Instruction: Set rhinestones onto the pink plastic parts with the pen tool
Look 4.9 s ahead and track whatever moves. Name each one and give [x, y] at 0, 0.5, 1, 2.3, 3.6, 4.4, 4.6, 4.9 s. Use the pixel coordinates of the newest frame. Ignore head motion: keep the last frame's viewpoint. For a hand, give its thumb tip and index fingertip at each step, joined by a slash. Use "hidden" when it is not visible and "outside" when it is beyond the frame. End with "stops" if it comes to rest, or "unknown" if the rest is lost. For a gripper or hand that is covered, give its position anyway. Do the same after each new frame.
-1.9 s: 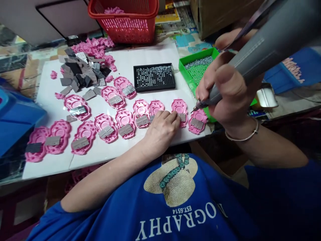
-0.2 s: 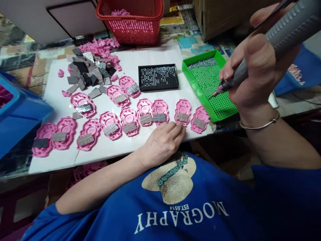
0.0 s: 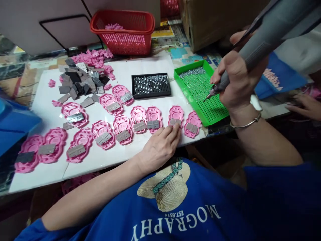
grey electric screwdriver pen tool: [261, 44] [271, 25] [269, 25] [193, 70] [246, 69] [287, 53] [282, 51] [260, 66]
pink plastic shell with grey plate: [193, 125] [193, 125] [193, 125] [193, 125] [193, 125] [191, 120] [185, 109] [185, 106]
pink plastic shell with grey plate: [176, 118] [176, 118] [176, 118] [176, 118] [181, 116] [179, 120] [174, 111] [178, 109]
left hand: [175, 140]/[180, 131] [176, 136]/[181, 128] [177, 136]/[181, 128] [183, 145]/[183, 130] [174, 131]/[179, 123] [193, 133]/[190, 124] [189, 123]/[184, 115] [166, 121]/[165, 111]
right hand: [226, 52]/[236, 39] [219, 58]/[229, 46] [218, 61]/[227, 51] [163, 96]/[170, 77] [221, 76]/[224, 54] [233, 80]/[241, 55] [230, 78]/[238, 54] [230, 74]/[240, 50]

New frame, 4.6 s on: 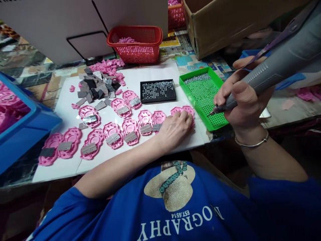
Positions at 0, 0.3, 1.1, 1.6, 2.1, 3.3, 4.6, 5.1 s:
grey electric screwdriver pen tool: [276, 66] [256, 78] [270, 38] [268, 44] [269, 42] [248, 76] [233, 90] [212, 91]
pink plastic shell with dark grey plate: [159, 121] [161, 119] [172, 127] stops
left hand: [193, 128]/[188, 119] [170, 125]/[170, 116] [170, 136]/[173, 133] [170, 136]/[174, 132] [168, 135]/[173, 132] [169, 137]/[172, 133] [170, 139]/[176, 134] [171, 139]/[176, 134]
right hand: [230, 88]/[237, 67] [230, 85]/[238, 63] [225, 64]/[233, 54] [227, 67]/[232, 61] [224, 70]/[234, 60] [234, 75]/[243, 58] [232, 75]/[233, 73] [183, 108]/[186, 90]

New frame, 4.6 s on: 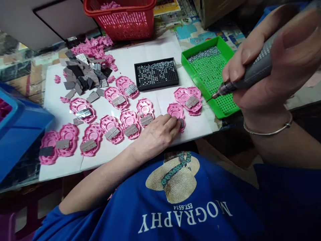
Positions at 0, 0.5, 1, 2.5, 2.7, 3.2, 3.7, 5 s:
grey electric screwdriver pen tool: [278, 54] [246, 58] [242, 58] hidden outside outside outside outside

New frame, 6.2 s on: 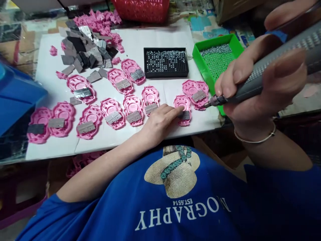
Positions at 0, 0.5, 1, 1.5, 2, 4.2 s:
grey electric screwdriver pen tool: [281, 62] [247, 72] [254, 72] hidden outside [263, 43]
left hand: [177, 117]/[184, 109] [177, 117]/[185, 108] [177, 117]/[183, 110] [179, 119]/[184, 114] [181, 119]/[185, 116] [177, 118]/[182, 99]
right hand: [235, 60]/[228, 34] [208, 87]/[218, 67] [195, 104]/[202, 77] [306, 16]/outside [281, 27]/[312, 3] [181, 98]/[183, 81]

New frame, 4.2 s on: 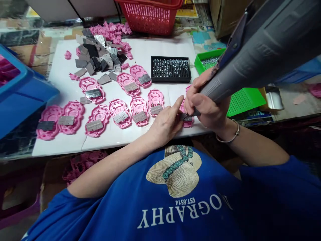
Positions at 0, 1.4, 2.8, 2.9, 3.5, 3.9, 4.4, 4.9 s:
grey electric screwdriver pen tool: [256, 57] outside outside outside outside outside outside outside
left hand: [181, 119]/[186, 102] [191, 126]/[192, 119] [183, 126]/[189, 121] stops
right hand: [190, 98]/[191, 85] [268, 42]/[277, 36] [270, 41]/[273, 38] [270, 41]/[276, 32] [272, 40]/[282, 30] [273, 41]/[272, 44] [277, 41]/[275, 42] [276, 39]/[282, 32]

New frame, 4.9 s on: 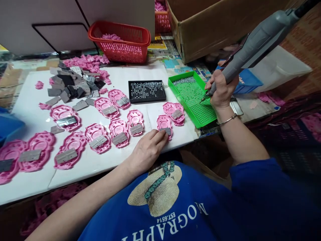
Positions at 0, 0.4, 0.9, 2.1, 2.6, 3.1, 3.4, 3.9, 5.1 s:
grey electric screwdriver pen tool: [247, 52] [246, 54] [248, 53] [248, 53] [249, 54] [250, 54] [249, 54] [226, 71] [176, 92]
right hand: [216, 71]/[220, 65] [215, 72]/[218, 72] [217, 70]/[221, 65] [217, 70]/[221, 66] [216, 70]/[223, 67] [219, 70]/[223, 67] [215, 72]/[223, 67] [209, 67]/[209, 60] [152, 108]/[154, 95]

